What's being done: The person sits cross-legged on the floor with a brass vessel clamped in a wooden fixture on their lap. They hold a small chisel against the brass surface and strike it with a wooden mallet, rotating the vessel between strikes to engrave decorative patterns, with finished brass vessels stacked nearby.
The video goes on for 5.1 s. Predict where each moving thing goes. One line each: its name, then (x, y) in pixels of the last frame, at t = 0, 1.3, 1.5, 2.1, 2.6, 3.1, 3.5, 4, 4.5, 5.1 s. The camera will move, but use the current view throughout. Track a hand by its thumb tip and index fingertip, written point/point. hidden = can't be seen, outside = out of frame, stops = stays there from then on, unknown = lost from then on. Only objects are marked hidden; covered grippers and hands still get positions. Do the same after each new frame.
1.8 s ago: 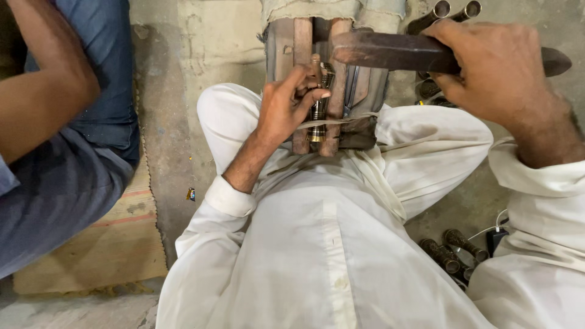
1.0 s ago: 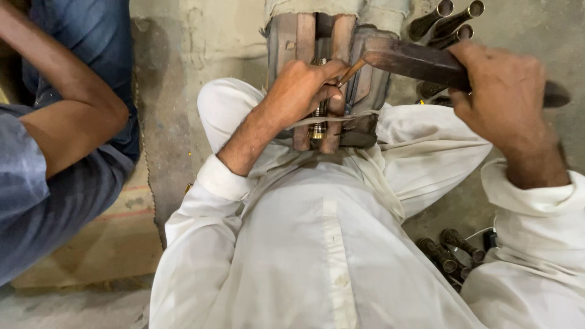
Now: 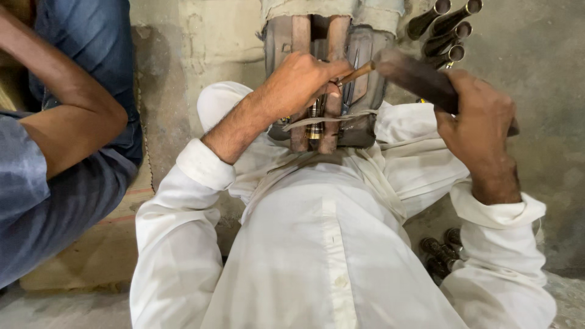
dark wooden bar mallet: (443, 92) outside outside (488, 6) (433, 77) (448, 70) (471, 12) outside outside (447, 54)
small wooden-handled chisel: (351, 77) (314, 61) (322, 46) (352, 47) (362, 54) (359, 53) (345, 42) (321, 27) (343, 22) (365, 23)
left hand: (342, 91)/(345, 70) (332, 70)/(320, 60) (333, 63)/(321, 48) (345, 67)/(348, 42) (348, 72)/(357, 44) (347, 70)/(354, 48) (344, 59)/(338, 36) (333, 39)/(319, 29) (351, 43)/(346, 19) (358, 45)/(358, 14)
right hand: (444, 101)/(449, 80) (450, 4)/outside (471, 1)/outside (469, 27)/outside (419, 88)/(435, 66) (441, 77)/(450, 55) (453, 24)/outside outside outside (431, 72)/(446, 46)

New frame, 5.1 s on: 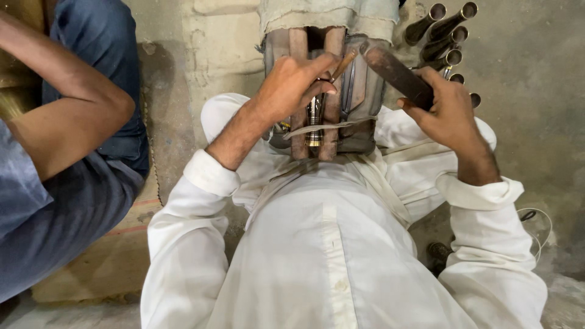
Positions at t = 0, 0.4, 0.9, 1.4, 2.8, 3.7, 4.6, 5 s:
dark wooden bar mallet: (413, 89) (443, 69) (441, 20) outside outside (483, 14) (444, 26) (383, 92)
small wooden-handled chisel: (338, 71) (341, 75) (328, 58) (305, 35) (295, 59) (351, 55) (283, 20) (316, 39)
engraved brass vessel: (314, 110) (314, 110) (314, 110) (314, 110) (314, 110) (314, 110) (314, 110) (323, 72)
left hand: (334, 88)/(331, 65) (334, 90)/(338, 68) (328, 76)/(323, 54) (320, 52)/(303, 39) (312, 69)/(299, 61) (348, 70)/(345, 49) (301, 37)/(294, 20) (326, 67)/(317, 28)
right hand: (401, 104)/(412, 82) (439, 86)/(442, 62) (437, 47)/(434, 14) outside (414, 1)/outside (480, 31)/(480, 3) (433, 47)/(443, 19) (368, 105)/(369, 97)

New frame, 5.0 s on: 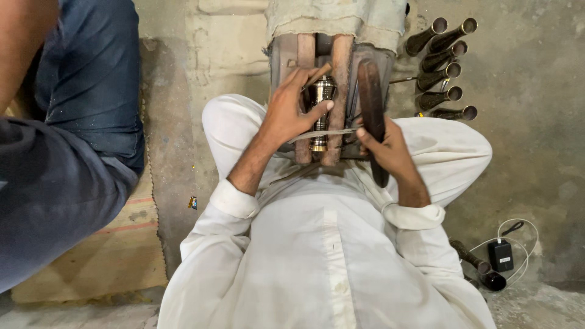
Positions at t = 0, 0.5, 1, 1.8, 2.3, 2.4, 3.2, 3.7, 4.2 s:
dark wooden bar mallet: (373, 121) (373, 121) (374, 120) (335, 81) (359, 87) (378, 92) (438, 89) (424, 78) (412, 95)
small wooden-handled chisel: (315, 77) (321, 70) (273, 76) (278, 88) (297, 86) (312, 84) (338, 89) (335, 90) (322, 95)
engraved brass vessel: (321, 112) (320, 112) (320, 110) (321, 119) (324, 134) stops
left hand: (324, 100)/(317, 68) (337, 103)/(319, 65) (284, 83)/(280, 70) (291, 99)/(284, 84) (313, 104)/(307, 86) (323, 100)/(318, 83) (337, 104)/(336, 84) (338, 105)/(333, 85) (330, 110)/(320, 100)
right hand: (359, 131)/(361, 124) (356, 127)/(360, 123) (358, 127)/(361, 123) (314, 101)/(328, 84) (339, 106)/(342, 89) (358, 103)/(359, 80) (428, 91)/(426, 68) (410, 90)/(425, 68) (406, 104)/(414, 82)

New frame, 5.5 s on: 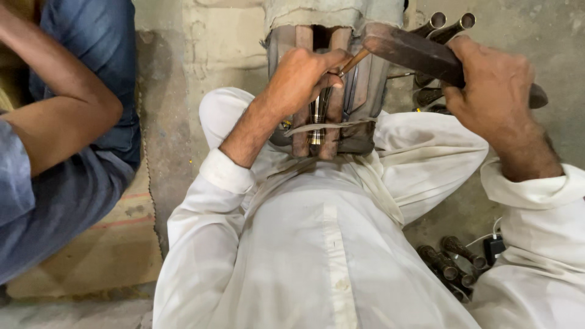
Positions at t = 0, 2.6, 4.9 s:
dark wooden bar mallet: (453, 66) outside hidden
small wooden-handled chisel: (347, 67) (298, 12) (391, 38)
left hand: (343, 82)/(343, 60) (323, 29)/(310, 14) (408, 46)/(396, 30)
right hand: (443, 75)/(452, 51) outside unknown

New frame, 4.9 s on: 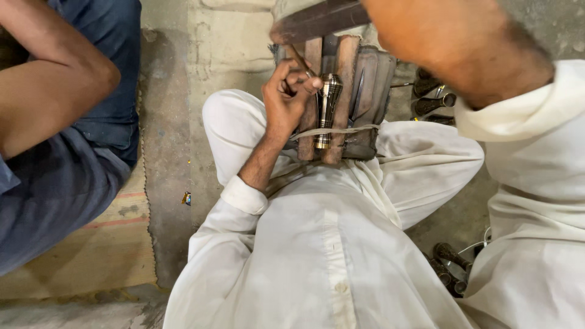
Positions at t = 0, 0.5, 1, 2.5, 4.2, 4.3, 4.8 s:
dark wooden bar mallet: hidden hidden hidden (517, 78) hidden (359, 49) (401, 50)
small wooden-handled chisel: (303, 67) (316, 78) (386, 81) (392, 89) (316, 88) (314, 88) (330, 75)
left hand: (317, 74)/(307, 61) (336, 85)/(326, 74) (391, 95)/(389, 76) (383, 106)/(392, 82) (330, 97)/(320, 90) (328, 95)/(318, 91) (338, 85)/(329, 75)

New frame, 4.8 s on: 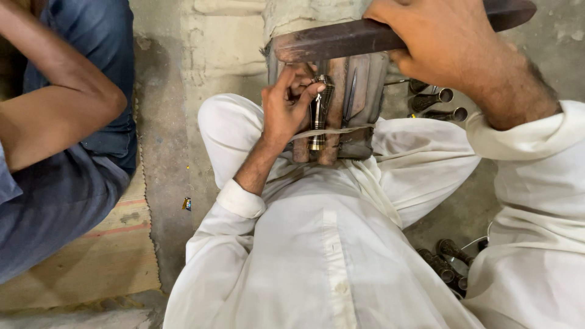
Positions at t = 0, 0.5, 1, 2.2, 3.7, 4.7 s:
dark wooden bar mallet: (404, 32) (422, 50) hidden (442, 82) (405, 105) (436, 93)
small wooden-handled chisel: (307, 73) (305, 86) (308, 85) (347, 83) (317, 76) (346, 88)
left hand: (319, 86)/(307, 74) (321, 95)/(309, 87) (319, 96)/(309, 86) (342, 98)/(342, 78) (324, 96)/(316, 76) (338, 103)/(344, 81)
right hand: (390, 47)/(373, 21) (406, 57)/(391, 42) unknown

